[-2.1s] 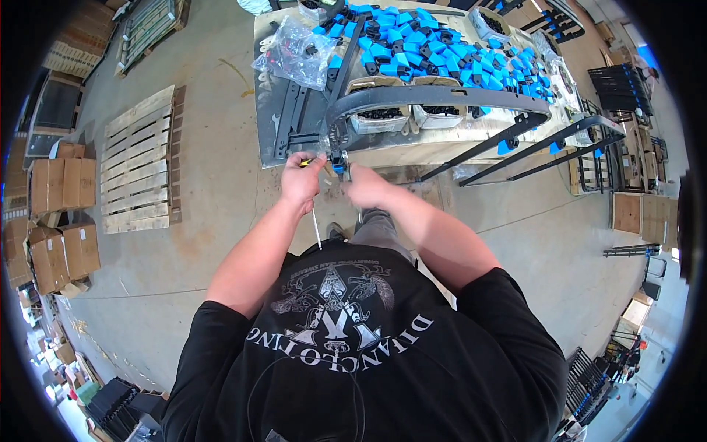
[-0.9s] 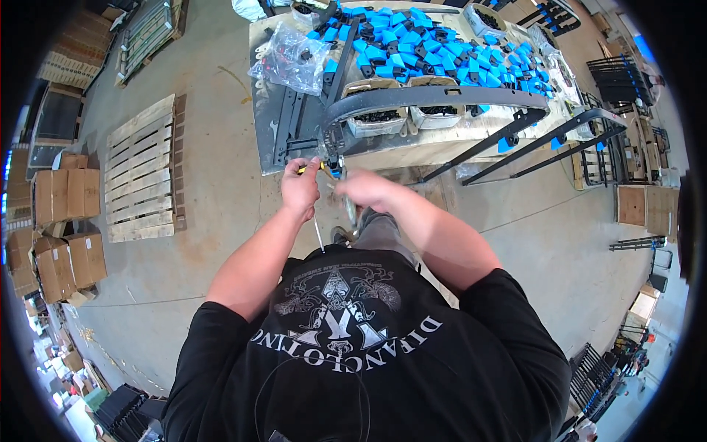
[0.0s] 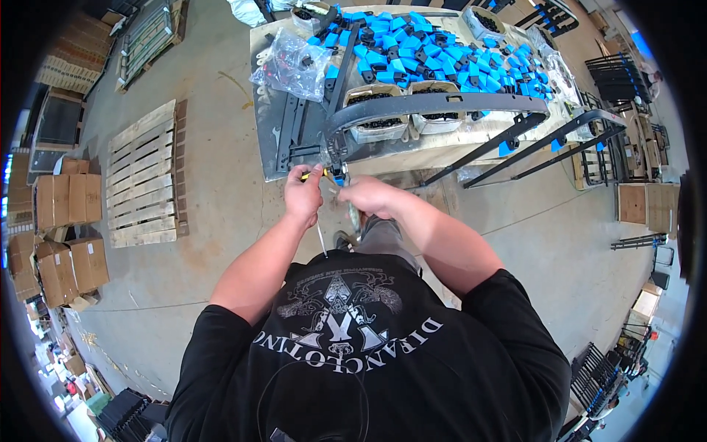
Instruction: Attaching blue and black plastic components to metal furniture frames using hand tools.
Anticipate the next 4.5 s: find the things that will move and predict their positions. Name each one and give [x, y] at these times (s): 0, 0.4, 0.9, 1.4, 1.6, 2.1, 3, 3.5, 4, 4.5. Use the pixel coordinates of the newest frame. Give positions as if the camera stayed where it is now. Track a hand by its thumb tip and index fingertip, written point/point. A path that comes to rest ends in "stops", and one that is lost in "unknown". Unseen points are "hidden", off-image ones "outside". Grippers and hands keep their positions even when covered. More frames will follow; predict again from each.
yellow and black T-handle hex key: [309, 188] [317, 185] [311, 188] [313, 187] [310, 188] [310, 188] [311, 184] [299, 186] [423, 180] [517, 173]
metal ratchet wrench: [352, 210] [356, 189] [355, 211] [353, 200] [351, 198] [351, 198] [353, 194] [408, 193] [399, 176] [472, 163]
left hand: [320, 165]/[316, 170] [325, 166]/[320, 172] [318, 166]/[315, 171] [322, 166]/[318, 172] [319, 166]/[316, 172] [321, 167]/[315, 169] [333, 194]/[327, 197] [319, 174]/[310, 183] [418, 200]/[415, 192] [481, 165]/[477, 164]
right hand: [344, 198]/[343, 205] [351, 189]/[358, 192] [344, 199]/[352, 200] [345, 204]/[356, 196] [344, 202]/[357, 188] [347, 207]/[357, 190] [346, 207]/[355, 199] [396, 203]/[395, 201] [416, 179]/[401, 176] [513, 172]/[508, 167]

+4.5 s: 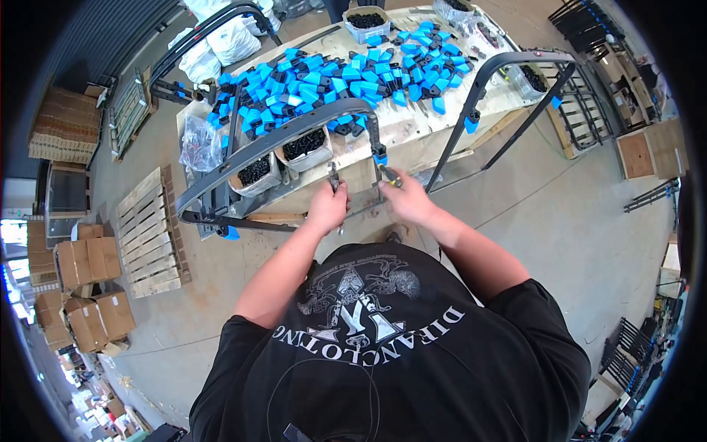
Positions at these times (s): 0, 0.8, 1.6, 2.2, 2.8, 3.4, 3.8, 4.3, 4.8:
yellow and black T-handle hex key: [392, 179] [401, 144] [402, 153] [407, 146] [410, 146] [404, 145] [409, 145] [407, 146] [407, 155]
metal ratchet wrench: [335, 188] [380, 171] [383, 175] [391, 173] [392, 174] [387, 180] [392, 178] [388, 175] [387, 175]
left hand: [344, 187]/[345, 185] [378, 164]/[377, 161] [380, 181]/[370, 176] [390, 169]/[393, 171] [387, 171]/[389, 178] [386, 183]/[385, 185] [390, 176]/[385, 173] [390, 175]/[389, 178] [389, 182]/[377, 176]
right hand: [381, 181]/[383, 175] [406, 133]/[399, 142] [395, 135]/[399, 154] [391, 140]/[403, 146] [392, 141]/[405, 150] [390, 143]/[405, 149] [393, 141]/[405, 148] [390, 144]/[405, 146] [397, 168]/[404, 166]

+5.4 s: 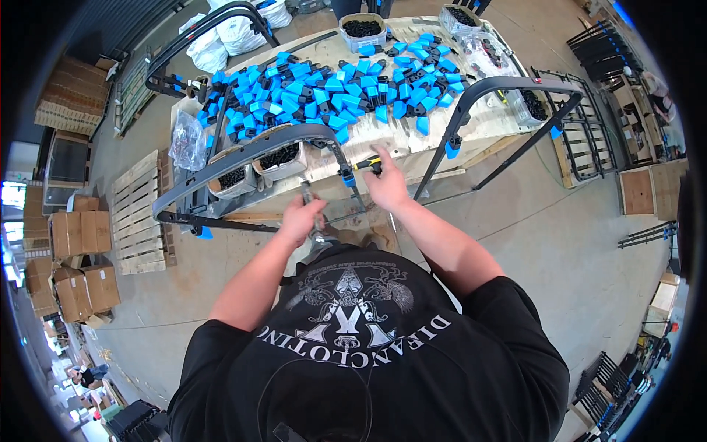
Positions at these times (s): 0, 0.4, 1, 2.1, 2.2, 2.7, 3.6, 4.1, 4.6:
yellow and black T-handle hex key: [377, 169] [394, 162] [308, 197] [270, 149] stops
metal ratchet wrench: [312, 204] [272, 206] [247, 186] [253, 153] [253, 153] [253, 153] [253, 153] [253, 153] [261, 173]
blue and black plastic lever: [348, 178] [348, 178] [348, 178] [354, 171] [359, 175] [344, 188] [371, 180] [343, 176] [343, 176]
left hand: [320, 203]/[319, 202] [282, 209]/[281, 202] [265, 201]/[258, 194] [213, 221]/[211, 226] [212, 227]/[211, 234] [210, 229]/[210, 235] [224, 237]/[217, 224] [222, 229]/[217, 223] [218, 244]/[209, 240]
right hand: [365, 175]/[373, 154] [373, 167]/[394, 153] [297, 190]/[298, 180] [347, 170]/[364, 170] [353, 180]/[368, 182] [348, 173]/[347, 184] [360, 190]/[366, 184] [306, 180]/[328, 186] [282, 179]/[289, 171]

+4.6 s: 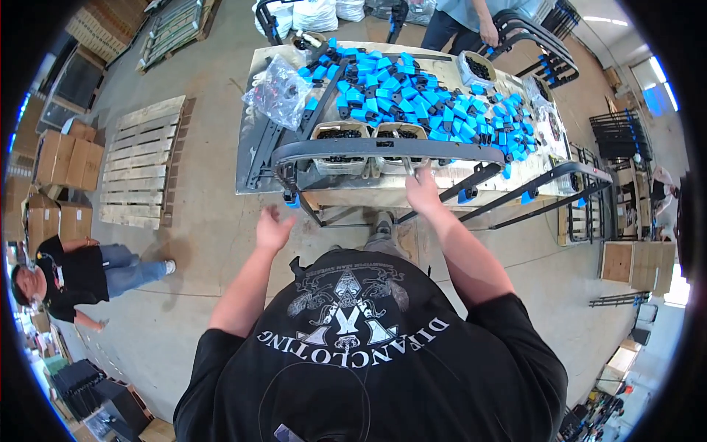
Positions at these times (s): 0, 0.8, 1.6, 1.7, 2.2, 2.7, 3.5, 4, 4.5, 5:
yellow and black T-handle hex key: [408, 141] [272, 233] [272, 196] [273, 195] [275, 193] [276, 190] [273, 196] [276, 200] stops
metal ratchet wrench: [409, 165] [400, 235] [360, 254] [356, 258] [362, 264] [340, 247] [299, 212] [296, 212] [297, 215] [301, 218]
left hand: [294, 217]/[278, 209] [279, 222]/[276, 220] [271, 186]/[271, 190] [272, 184]/[272, 188] [273, 185]/[274, 187] [276, 182]/[276, 189] [278, 191]/[279, 185] [281, 188]/[282, 191] [280, 186]/[278, 188] [286, 231]/[278, 231]
right hand: [407, 176]/[410, 171] [398, 242]/[400, 227] [364, 260]/[370, 252] [361, 265]/[367, 256] [367, 269]/[376, 264] [345, 248]/[350, 247] [305, 218]/[314, 208] [291, 228]/[312, 212] [293, 230]/[308, 216] [298, 232]/[314, 218]

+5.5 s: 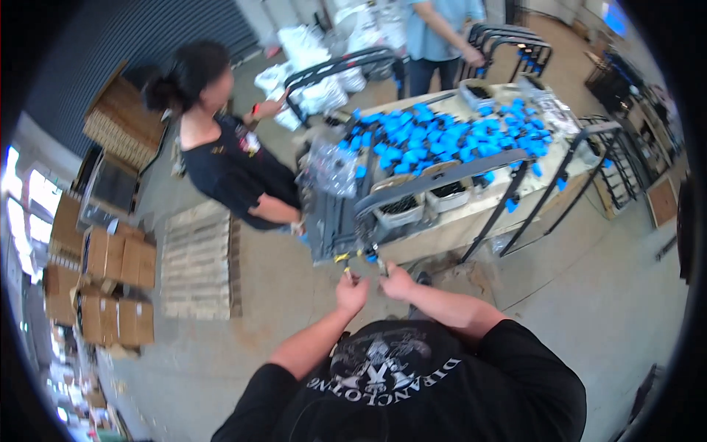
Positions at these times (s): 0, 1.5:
yellow and black T-handle hex key: [347, 267] [515, 225]
metal ratchet wrench: [383, 269] [495, 225]
left hand: [362, 276]/[356, 278] [504, 226]/[499, 227]
right hand: [381, 279]/[389, 268] [513, 226]/[501, 223]

